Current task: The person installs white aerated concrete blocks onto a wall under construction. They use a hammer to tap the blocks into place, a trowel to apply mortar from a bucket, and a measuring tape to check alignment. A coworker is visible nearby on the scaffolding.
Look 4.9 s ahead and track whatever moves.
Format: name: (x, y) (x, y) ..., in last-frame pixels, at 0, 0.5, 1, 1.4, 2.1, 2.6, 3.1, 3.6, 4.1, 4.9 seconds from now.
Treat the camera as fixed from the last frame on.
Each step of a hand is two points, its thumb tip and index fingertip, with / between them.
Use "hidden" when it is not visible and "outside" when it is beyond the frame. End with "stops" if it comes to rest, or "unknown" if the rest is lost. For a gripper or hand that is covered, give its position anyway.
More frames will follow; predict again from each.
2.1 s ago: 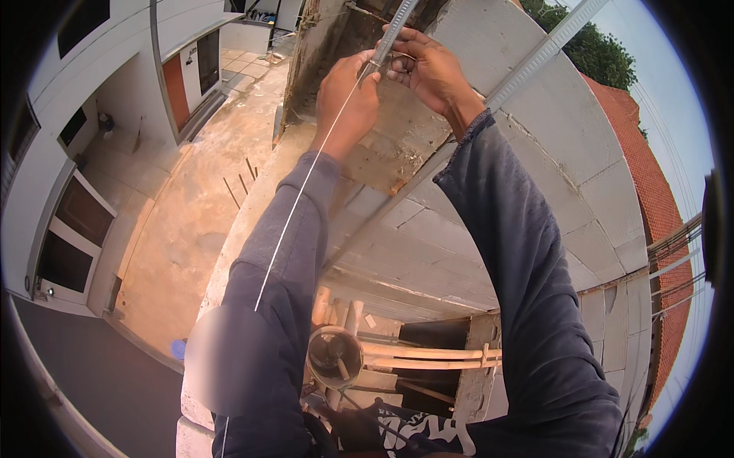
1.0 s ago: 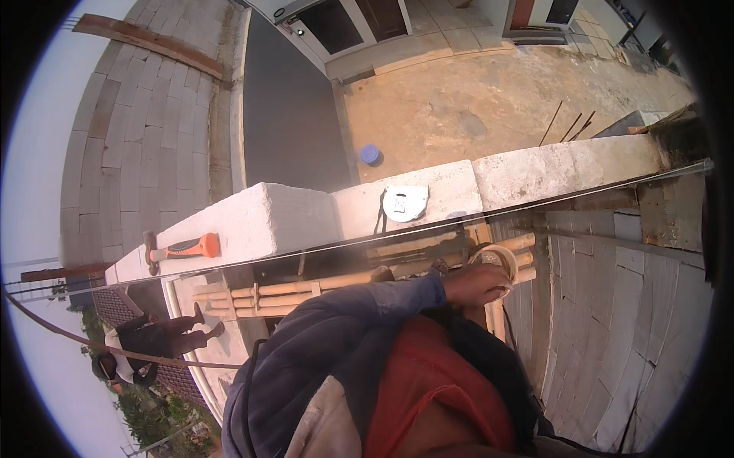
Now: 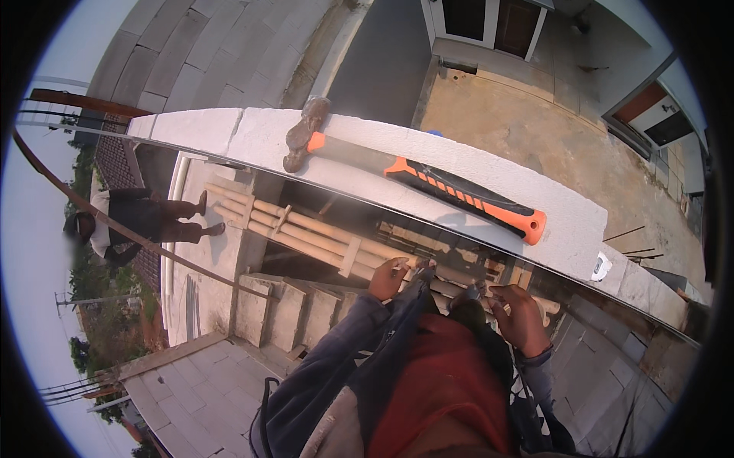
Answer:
white tape measure: (601, 267) (601, 267) (601, 267) (595, 255) (451, 292) hidden hidden hidden hidden hidden
orange mortar bucket: (519, 317) (519, 317) (519, 317) (519, 317) (519, 317) (519, 317) (519, 317) (519, 317) (521, 314) (566, 361)
mortar trowel with pale handle: (518, 324) (518, 324) (518, 324) (518, 324) (518, 324) (518, 324) (518, 324) (518, 324) (523, 321) (529, 358)
left hand: (407, 265)/(406, 260) (413, 240)/(412, 239) (417, 251)/(415, 248) (445, 257)/(444, 250) (451, 282)/(456, 274) (389, 333)/(390, 327) (411, 318)/(411, 311) (475, 284)/(471, 280) (495, 305)/(490, 300) (562, 340)/(558, 329)
right hand: (493, 305)/(495, 291) (442, 303)/(422, 291) (521, 295)/(533, 280) (580, 253)/(596, 245) (511, 328)/(527, 310) (509, 360)/(510, 362) (495, 331)/(495, 332) (497, 320)/(498, 322) (503, 320)/(508, 321) (512, 367)/(524, 358)

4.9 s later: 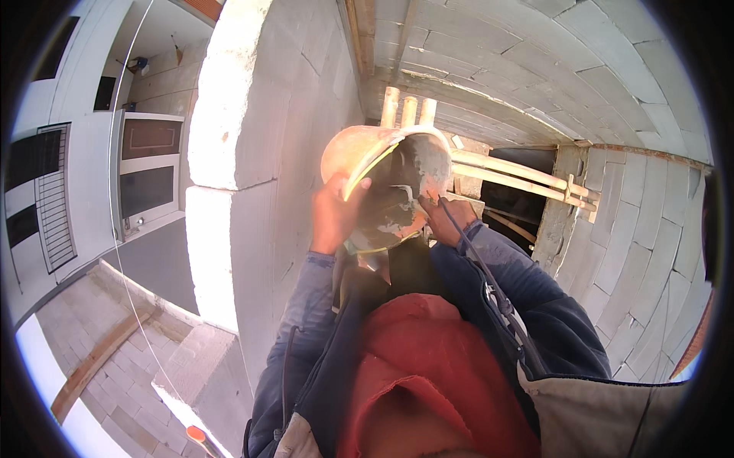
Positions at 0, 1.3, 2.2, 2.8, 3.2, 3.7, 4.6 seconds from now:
orange mortar bucket: (387, 187) (362, 206) (347, 222) (363, 209) (359, 167) (358, 181) (382, 127)
mortar trowel with pale handle: (413, 206) (303, 219) (244, 258) (340, 143) (258, 236) (375, 133) (376, 175)
left hand: (366, 182)/(355, 188) (323, 214)/(338, 228) (323, 229)/(338, 241) (337, 214)/(346, 222) (340, 185)/(339, 183) (334, 178)/(342, 193) (350, 127)/(334, 146)
right hand: (435, 215)/(424, 193) (379, 223)/(356, 208) (286, 205)/(245, 246) (402, 133)/(365, 134) (344, 213)/(299, 221) (445, 143)/(407, 132) (400, 190)/(386, 173)

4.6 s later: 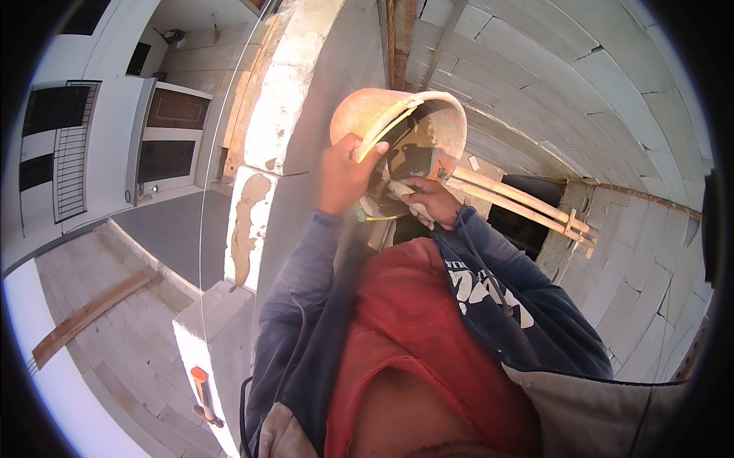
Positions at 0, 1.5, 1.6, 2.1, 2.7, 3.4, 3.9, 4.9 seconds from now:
orange mortar bucket: (401, 149) (375, 184) (378, 181) (391, 149) (404, 145) (381, 151) (377, 183) (375, 203)
mortar trowel with pale handle: (392, 183) (338, 80) (346, 83) (423, 165) (411, 184) (388, 97) (353, 85) (375, 236)
left hand: (379, 145)/(364, 156) (349, 196)/(353, 209) (350, 193)/(351, 207) (368, 151)/(365, 169) (380, 144)/(366, 153) (330, 165)/(345, 176) (341, 193)/(350, 208) (327, 205)/(332, 217)
right hand: (409, 197)/(400, 183) (388, 78)/(362, 74) (398, 86)/(372, 80) (464, 175)/(448, 157) (427, 201)/(421, 182) (440, 134)/(423, 112) (410, 82)/(382, 72) (396, 254)/(391, 242)

